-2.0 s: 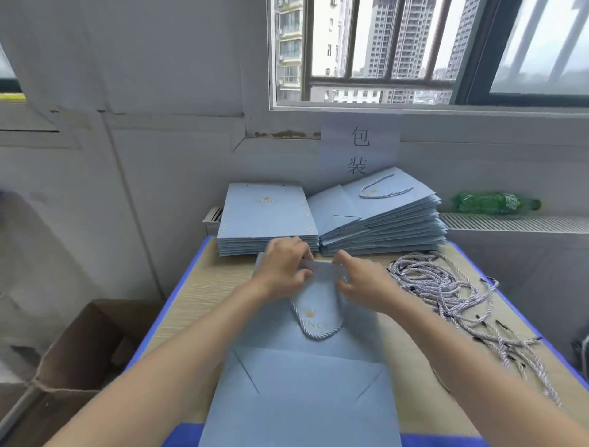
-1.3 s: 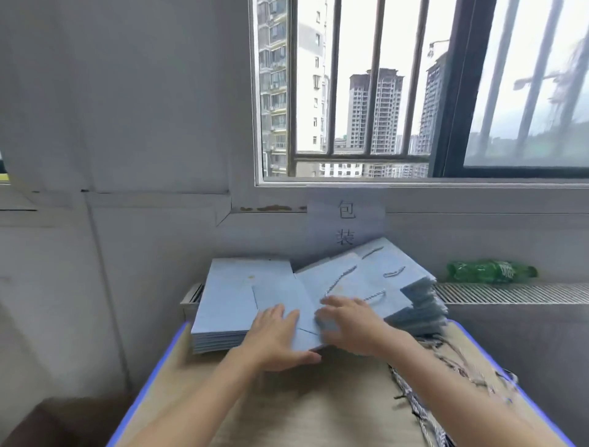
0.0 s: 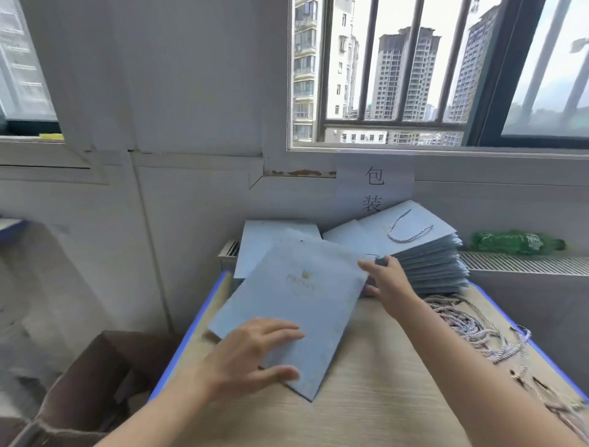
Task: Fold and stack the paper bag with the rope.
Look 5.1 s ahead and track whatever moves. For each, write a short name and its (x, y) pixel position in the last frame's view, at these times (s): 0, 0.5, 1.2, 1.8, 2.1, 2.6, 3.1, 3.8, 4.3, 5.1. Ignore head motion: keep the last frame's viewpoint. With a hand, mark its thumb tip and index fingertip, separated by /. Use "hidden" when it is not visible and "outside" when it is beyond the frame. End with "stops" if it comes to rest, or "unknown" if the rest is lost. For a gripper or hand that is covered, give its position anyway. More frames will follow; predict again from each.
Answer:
light blue paper bag: (290, 309) (267, 380) (256, 386) (272, 381) (280, 386) (271, 388) (266, 387) (266, 381) (247, 374) (264, 400)
silver twisted rope handle: hidden (403, 373) (376, 339) (371, 370) (357, 369) (359, 375) (344, 374) (354, 373) (316, 360) (320, 361)
left hand: (303, 365)/(306, 330) (351, 371)/(334, 333) (340, 379)/(320, 374) (354, 401)/(318, 363) (350, 424)/(321, 372) (350, 422)/(325, 369) (323, 390)/(306, 391) (321, 398)/(320, 369) (290, 351)/(309, 345) (350, 417)/(332, 361)
right hand: (355, 265)/(364, 262) (390, 364)/(388, 367) (345, 335)/(341, 334) (341, 371)/(354, 386) (337, 380)/(334, 387) (328, 388)/(320, 396) (344, 361)/(330, 369) (318, 393)/(328, 399) (365, 362)/(369, 365) (339, 356)/(333, 353)

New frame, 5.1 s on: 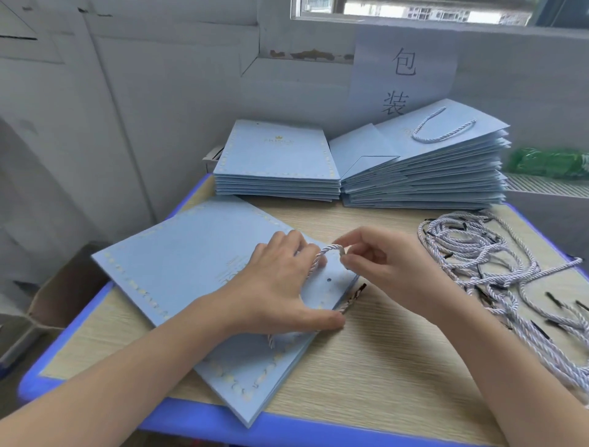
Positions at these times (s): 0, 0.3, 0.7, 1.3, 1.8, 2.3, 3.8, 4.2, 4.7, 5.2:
light blue paper bag: (225, 286) (225, 285) (227, 285) (219, 267) (226, 271) (229, 259) (214, 270) (238, 260) (243, 260) (245, 263)
silver twisted rope handle: (315, 263) (316, 262) (310, 268) (286, 302) (301, 256) (310, 255) (290, 353) stops
silver twisted rope handle: hidden hidden hidden hidden hidden hidden hidden (383, 248) (352, 268) (340, 284)
left hand: (347, 321)/(329, 265) (344, 314)/(329, 263) (339, 304)/(326, 257) (307, 245)/(285, 263) (333, 259)/(316, 249) (328, 259)/(313, 253) (335, 262)/(319, 241) (334, 298)/(331, 242) (335, 313)/(325, 257) (323, 309)/(313, 279)
right hand: (338, 258)/(332, 254) (326, 273)/(330, 272) (324, 274)/(316, 277) (311, 263)/(316, 263) (337, 267)/(349, 275) (372, 249)/(385, 259) (327, 225)/(342, 248) (353, 249)/(352, 246) (310, 277)/(303, 280) (305, 285)/(286, 299)

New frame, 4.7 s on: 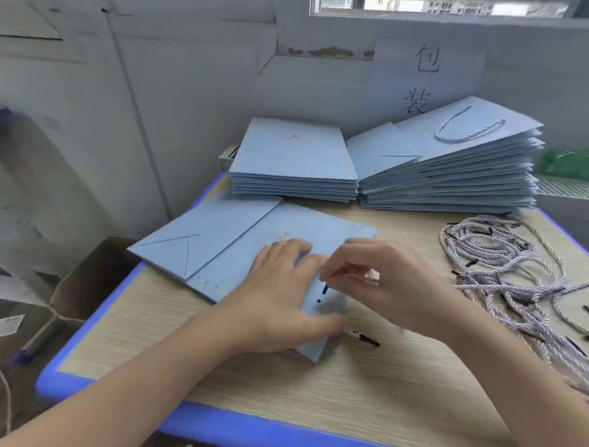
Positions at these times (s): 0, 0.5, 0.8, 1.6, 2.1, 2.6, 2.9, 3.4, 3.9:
light blue paper bag: (258, 263) (260, 266) (255, 256) (231, 256) (232, 257) (243, 273) (243, 277) (245, 281) (246, 281)
silver twisted rope handle: (371, 275) (358, 291) (333, 263) (312, 271) (314, 258) (319, 272) (325, 260) (326, 260) (322, 274)
left hand: (352, 322)/(342, 262) (340, 317)/(329, 284) (321, 276)/(305, 284) (322, 284)/(303, 261) (320, 251)/(314, 240) (350, 297)/(344, 265) (351, 307)/(336, 265) (349, 306)/(334, 277) (345, 282)/(330, 276)
right hand: (327, 282)/(320, 285) (321, 291)/(301, 305) (353, 259)/(334, 264) (376, 278)/(398, 288) (350, 269)/(344, 250) (351, 267)/(337, 249) (352, 258)/(355, 256) (329, 263)/(342, 266) (346, 258)/(334, 266)

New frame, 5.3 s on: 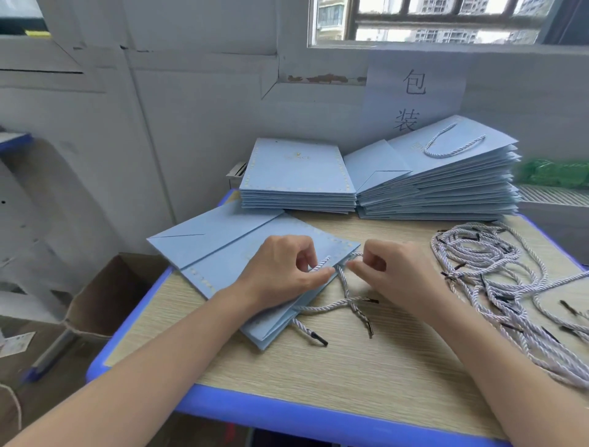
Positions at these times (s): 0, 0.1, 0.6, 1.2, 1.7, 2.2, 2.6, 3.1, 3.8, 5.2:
light blue paper bag: (256, 263) (250, 261) (317, 206) (355, 164) (345, 177) (340, 175) (333, 172) (356, 145) (341, 329) (346, 303)
silver twisted rope handle: (304, 329) (304, 329) (395, 137) (462, 47) (427, 145) (400, 164) (444, 112) hidden hidden hidden
silver twisted rope handle: (319, 265) (321, 264) (354, 129) (275, 85) (271, 145) (253, 150) (261, 139) (339, 149) (347, 314) (357, 316)
left hand: (334, 269)/(315, 269) (329, 269)/(312, 272) (353, 134)/(344, 140) (267, 56)/(264, 55) (269, 135)/(266, 147) (248, 137)/(247, 150) (256, 121)/(256, 125) (342, 77)/(348, 62) (316, 235)/(313, 217) (357, 241)/(354, 215)
right hand: (345, 263)/(373, 273) (326, 274)/(351, 284) (366, 151)/(353, 191) (452, 68)/(466, 63) (421, 162)/(427, 162) (390, 180)/(398, 186) (448, 72)/(444, 99) (417, 71)/(406, 90) (324, 234)/(316, 220) (355, 239)/(351, 219)

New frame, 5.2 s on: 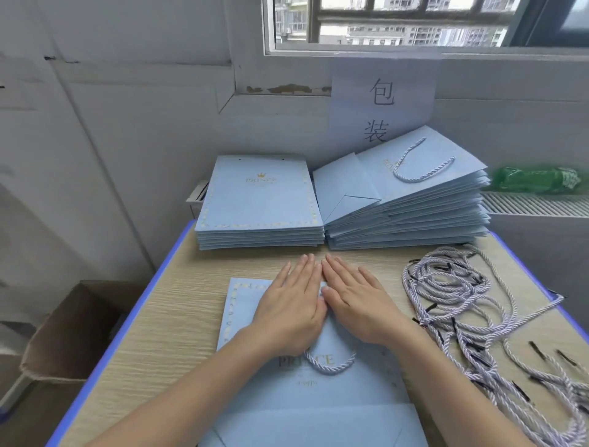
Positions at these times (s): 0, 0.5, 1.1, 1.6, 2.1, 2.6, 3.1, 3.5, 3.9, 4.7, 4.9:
light blue paper bag: (313, 373) (284, 403) (323, 242) (380, 172) (401, 163) (395, 169) stops
light blue paper bag: (260, 193) (260, 193) (260, 193) (260, 193) (260, 193) (251, 188) (275, 248) (248, 364) (235, 351) (214, 342) (214, 339)
silver twisted rope handle: (329, 369) (304, 367) (336, 221) (375, 171) (389, 167) stops
silver twisted rope handle: hidden hidden hidden hidden hidden hidden hidden (427, 322) (443, 311) (366, 320) (363, 326)
left hand: (324, 294)/(323, 252) (305, 295)/(300, 277) (330, 266)/(295, 207) (318, 215)/(332, 206) (281, 195)/(280, 188) (223, 200)/(197, 202) (207, 237)/(201, 213) (349, 326)/(328, 288) (324, 379)/(333, 320) (326, 403)/(302, 327) (328, 402)/(304, 327)
right hand: (325, 281)/(320, 255) (328, 312)/(317, 285) (411, 170)/(414, 145) (421, 161)/(409, 149) (361, 191)/(364, 192) (310, 198)/(321, 211) (356, 198)/(382, 181) (401, 302)/(399, 310) (400, 297)/(398, 294) (323, 364)/(309, 367) (322, 361)/(310, 366)

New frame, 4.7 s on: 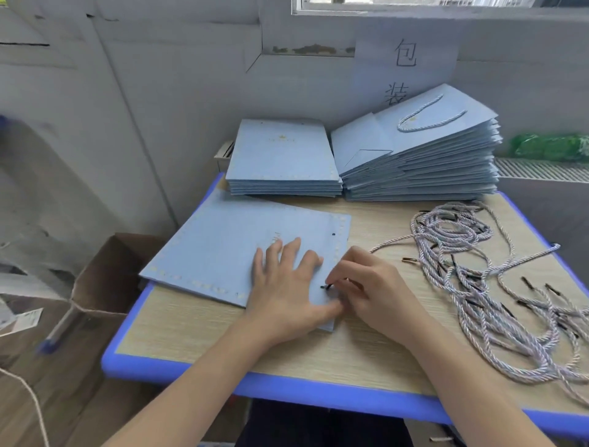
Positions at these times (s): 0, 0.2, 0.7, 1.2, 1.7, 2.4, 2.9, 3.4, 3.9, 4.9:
light blue paper bag: (253, 253) (254, 251) (255, 251) (253, 253) (249, 254) (248, 254) (238, 252) (242, 260) (251, 278) (248, 276)
silver twisted rope handle: (377, 247) (374, 251) (374, 256) (373, 254) (372, 252) (357, 252) (316, 262) (322, 270) (326, 282) (312, 271)
left hand: (342, 301)/(321, 257) (343, 301)/(323, 257) (339, 301)/(323, 268) (339, 300)/(326, 259) (335, 288)/(321, 261) (329, 279)/(323, 270) (313, 255)/(298, 235) (338, 274)/(317, 241) (351, 302)/(338, 263) (339, 279)/(327, 263)
right hand: (339, 282)/(327, 283) (339, 277)/(328, 283) (323, 280)/(313, 278) (327, 281)/(317, 281) (332, 276)/(310, 286) (322, 283)/(325, 288) (372, 262)/(376, 275) (347, 270)/(347, 263) (347, 266)/(344, 258) (348, 263)/(325, 269)

